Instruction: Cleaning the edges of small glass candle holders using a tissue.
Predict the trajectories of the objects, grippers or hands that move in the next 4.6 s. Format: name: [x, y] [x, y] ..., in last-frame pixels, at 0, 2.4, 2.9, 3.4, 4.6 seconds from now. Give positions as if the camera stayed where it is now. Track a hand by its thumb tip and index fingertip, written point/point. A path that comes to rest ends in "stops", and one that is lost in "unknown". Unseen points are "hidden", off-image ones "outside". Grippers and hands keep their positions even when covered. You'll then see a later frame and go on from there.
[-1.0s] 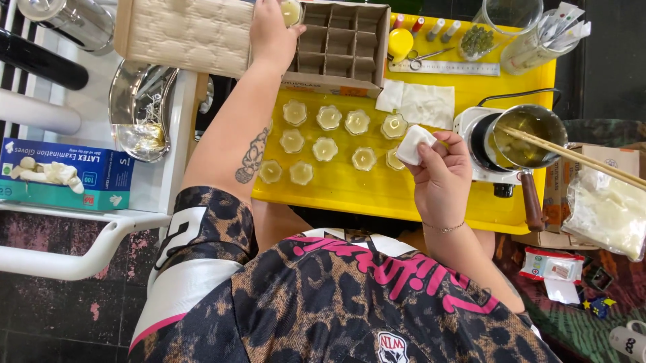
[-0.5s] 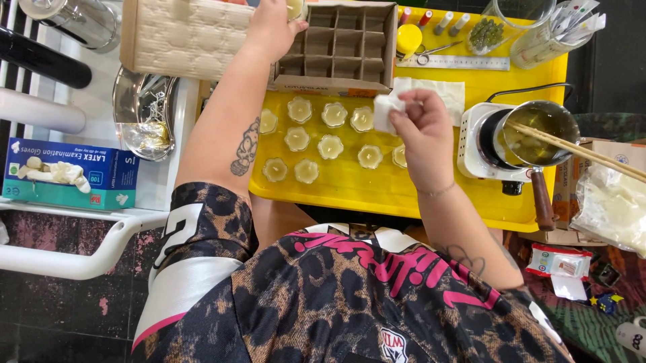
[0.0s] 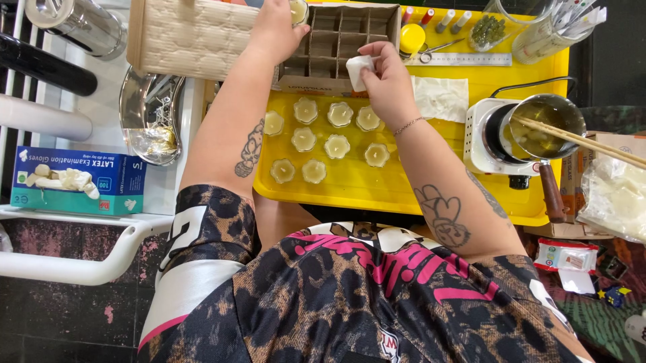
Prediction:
folded white tissue: [359, 72] [374, 72] [393, 94] [394, 101] [367, 135]
flower-shaped glass candle: [306, 110] [306, 110] [306, 110] [289, 104] [376, 125]
right hand: [363, 70]/[362, 53] [377, 71]/[380, 53] [397, 93]/[404, 72] [403, 100]/[410, 78] [377, 129]/[367, 109]

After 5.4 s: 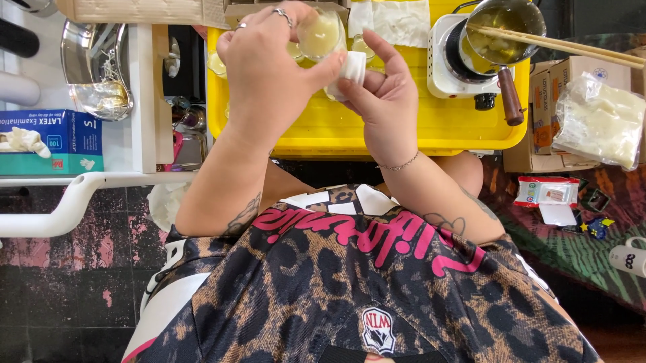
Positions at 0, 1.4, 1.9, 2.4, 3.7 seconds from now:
folded white tissue: [349, 74] [385, 55] [381, 48] [384, 56] [373, 68]
flower-shaped glass candle: [320, 34] [324, 51] [343, 40] [357, 62] [332, 66]
left hand: [338, 57]/[311, 24] [332, 61]/[312, 38] [367, 64]/[336, 29] [360, 84]/[347, 33] [346, 91]/[324, 47]
right hand: [343, 82]/[367, 34] [388, 68]/[406, 20] [372, 71]/[407, 29] [379, 73]/[407, 24] [384, 75]/[374, 39]

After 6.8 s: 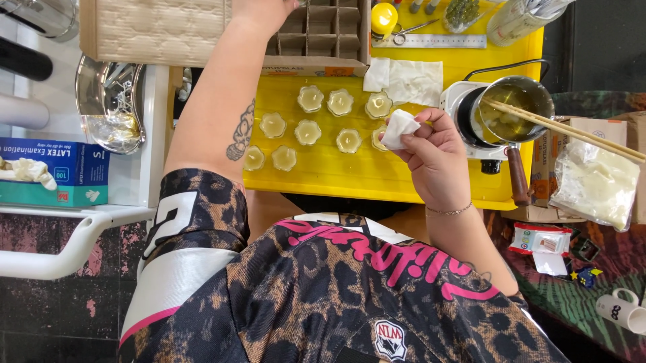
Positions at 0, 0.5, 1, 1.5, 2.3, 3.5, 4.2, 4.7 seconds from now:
folded white tissue: [399, 129] [399, 128] [409, 130] [408, 127] [368, 125] [391, 105] [400, 113] [382, 129]
flower-shaped glass candle: [311, 98] [311, 98] [311, 98] [310, 76] [355, 108] [371, 116] [368, 111] [379, 105]
right hand: [408, 138]/[417, 119] [407, 136]/[417, 117] [418, 139]/[430, 120] [417, 136]/[428, 116] [376, 127]/[375, 97] [394, 117]/[403, 85] [417, 121]/[422, 92] [403, 125]/[392, 117]

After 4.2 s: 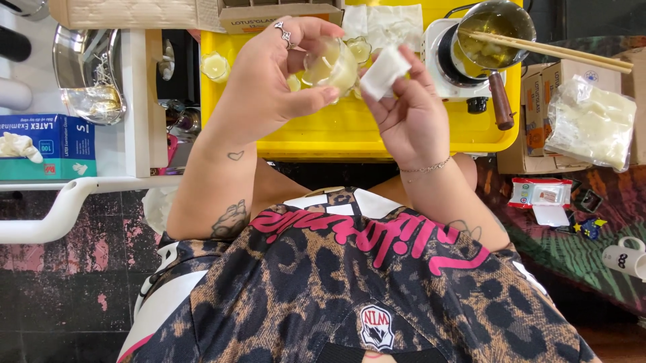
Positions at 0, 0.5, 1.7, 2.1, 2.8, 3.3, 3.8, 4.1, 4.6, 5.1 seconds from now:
folded white tissue: [384, 73] [364, 92] [407, 72] [400, 81] [381, 86] [374, 85] [375, 73] [372, 73] [402, 64] [370, 88]
flower-shaped glass candle: [331, 67] [341, 58] [344, 40] [345, 50] [349, 79] [342, 65] [340, 66] [341, 74] [341, 71] [348, 72]
left hand: [337, 91]/[337, 36] [338, 81]/[337, 28] [357, 66]/[334, 13] [367, 79]/[333, 25] [366, 103]/[332, 35] [360, 91]/[337, 25] [345, 95]/[315, 25] [359, 97]/[334, 41] [353, 98]/[320, 28] [349, 101]/[320, 26]
right hand: [402, 80]/[405, 46] [386, 86]/[373, 77] [400, 92]/[426, 81] [398, 97]/[420, 80] [392, 86]/[386, 56] [382, 87]/[382, 55] [387, 82]/[391, 51] [386, 80]/[385, 52] [415, 76]/[426, 45] [384, 111]/[380, 117]

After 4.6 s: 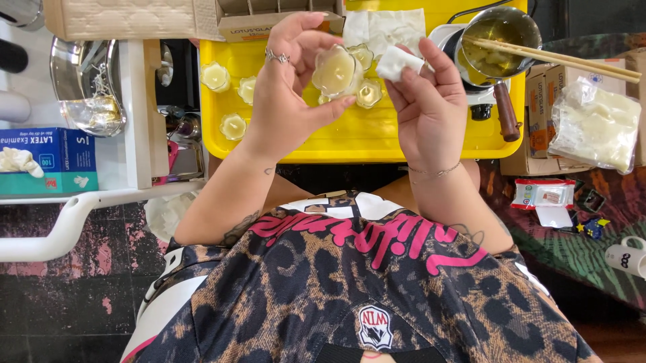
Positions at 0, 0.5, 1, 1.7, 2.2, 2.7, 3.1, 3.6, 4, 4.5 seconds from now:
folded white tissue: [399, 64] [367, 88] [378, 87] [401, 86] [408, 90] [412, 95] [406, 101] [410, 96] [406, 93] [409, 90]
flower-shaped glass candle: [337, 72] [345, 72] [352, 83] [329, 72] hidden hidden hidden hidden hidden hidden
left hand: [350, 98]/[315, 29] [346, 101]/[316, 27] [366, 110]/[327, 40] [331, 101]/[294, 18] unknown
right hand: [412, 75]/[423, 44] [381, 110]/[378, 117] [390, 104]/[390, 103] [416, 92]/[446, 82] [422, 94]/[437, 81] [427, 101]/[444, 88] [420, 107]/[436, 95] [423, 102]/[438, 90] stops

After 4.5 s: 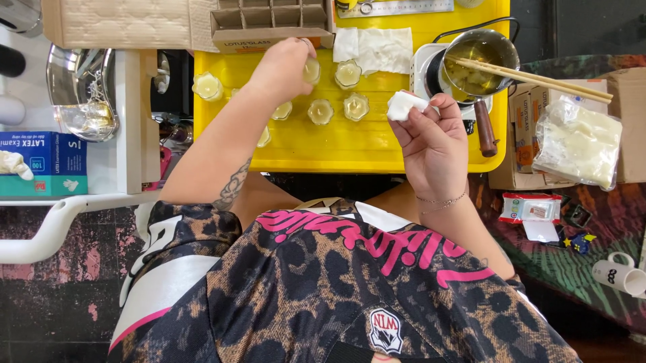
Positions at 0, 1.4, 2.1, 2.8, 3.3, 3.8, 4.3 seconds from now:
folded white tissue: [406, 105] [366, 95] [403, 84] [398, 81] [373, 135] [386, 100] [353, 116]
flower-shaped glass candle: [310, 71] [351, 89] [355, 86] [365, 92] [370, 87] [366, 68] [373, 74]
left hand: [307, 89]/[310, 58] [343, 113]/[347, 75] [337, 112]/[337, 52] [342, 108]/[342, 37] [345, 103]/[342, 36] [334, 86]/[308, 19] [351, 89]/[332, 23]
right hand: [418, 113]/[433, 101] [371, 99]/[390, 78] [417, 90]/[430, 70] [410, 94]/[428, 83] [385, 134]/[405, 141] [401, 104]/[416, 83] [368, 108]/[397, 86]

